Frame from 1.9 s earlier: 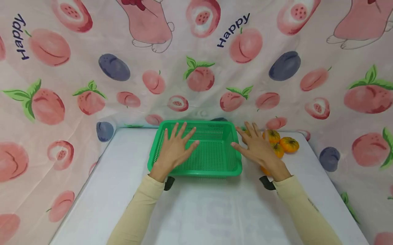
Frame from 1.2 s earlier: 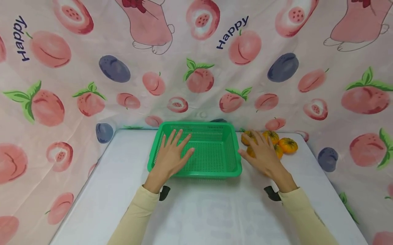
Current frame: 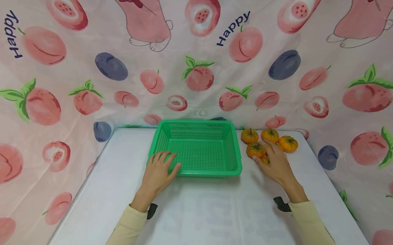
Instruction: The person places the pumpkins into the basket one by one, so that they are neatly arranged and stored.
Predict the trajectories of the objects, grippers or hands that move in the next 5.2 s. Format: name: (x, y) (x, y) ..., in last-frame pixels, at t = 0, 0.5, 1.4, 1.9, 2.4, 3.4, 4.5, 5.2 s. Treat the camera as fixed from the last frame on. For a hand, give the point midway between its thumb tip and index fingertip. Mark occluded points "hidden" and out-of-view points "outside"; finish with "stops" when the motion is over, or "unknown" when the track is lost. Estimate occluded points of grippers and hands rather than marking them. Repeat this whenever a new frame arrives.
small orange pumpkin: (268, 163) (268, 163) (268, 163) (270, 166) (270, 165) (271, 166) (264, 157) (253, 152)
left hand: (180, 159) (179, 165) (180, 171) (180, 175) stops
right hand: (257, 150) (262, 152) (273, 158) (271, 162) (271, 164) (271, 165) (263, 155) (252, 151)

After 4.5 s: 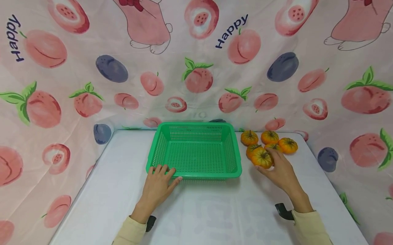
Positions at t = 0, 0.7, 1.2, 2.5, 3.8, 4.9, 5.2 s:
small orange pumpkin: (262, 158) (251, 153) (241, 148) (218, 142) (196, 130) (183, 132) (180, 133)
right hand: (262, 157) (251, 152) (241, 149) (218, 142) (195, 129) (183, 130) (180, 132)

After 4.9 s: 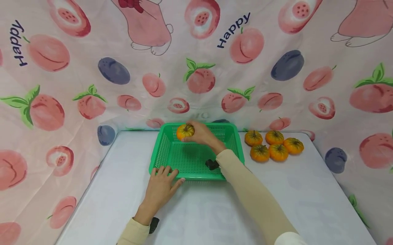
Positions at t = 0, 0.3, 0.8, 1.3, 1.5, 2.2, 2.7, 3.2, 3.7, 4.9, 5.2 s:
small orange pumpkin: (185, 133) (182, 134) (180, 137) (178, 140) (179, 142) (178, 144) stops
right hand: (185, 131) (183, 133) (180, 136) (178, 139) (180, 140) (179, 143) (179, 144) (181, 139) (179, 134) (182, 133) (187, 135)

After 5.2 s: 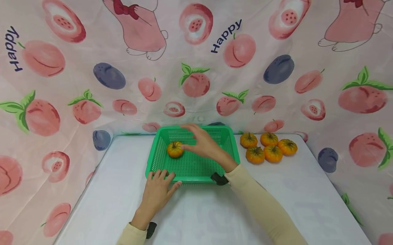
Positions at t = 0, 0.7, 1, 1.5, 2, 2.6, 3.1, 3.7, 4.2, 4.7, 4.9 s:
right hand: (183, 137) (195, 137) (202, 138) (214, 140) (226, 144) (237, 147) (243, 149) (250, 151) (256, 151) stops

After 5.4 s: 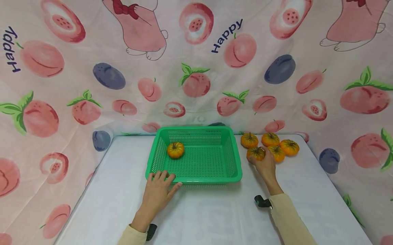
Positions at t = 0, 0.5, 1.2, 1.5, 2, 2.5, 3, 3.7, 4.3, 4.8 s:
small orange pumpkin: (256, 154) (254, 155) (255, 155) (256, 153) (255, 149) (254, 146) (248, 144) (239, 143) (229, 142) (222, 141)
right hand: (258, 152) (257, 153) (256, 154) (257, 151) (256, 147) (255, 144) (250, 143) (241, 141) (231, 140) (223, 138)

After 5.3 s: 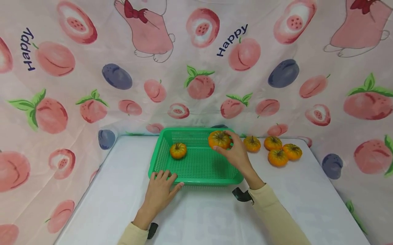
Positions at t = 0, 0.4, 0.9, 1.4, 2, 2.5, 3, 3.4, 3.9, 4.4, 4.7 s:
small orange pumpkin: (219, 140) (214, 140) (211, 139) (208, 138) (204, 137) (199, 139) (198, 139) (197, 142) (196, 144) stops
right hand: (220, 139) (215, 137) (211, 136) (208, 135) (204, 135) (198, 136) (198, 137) (197, 140) (196, 142) stops

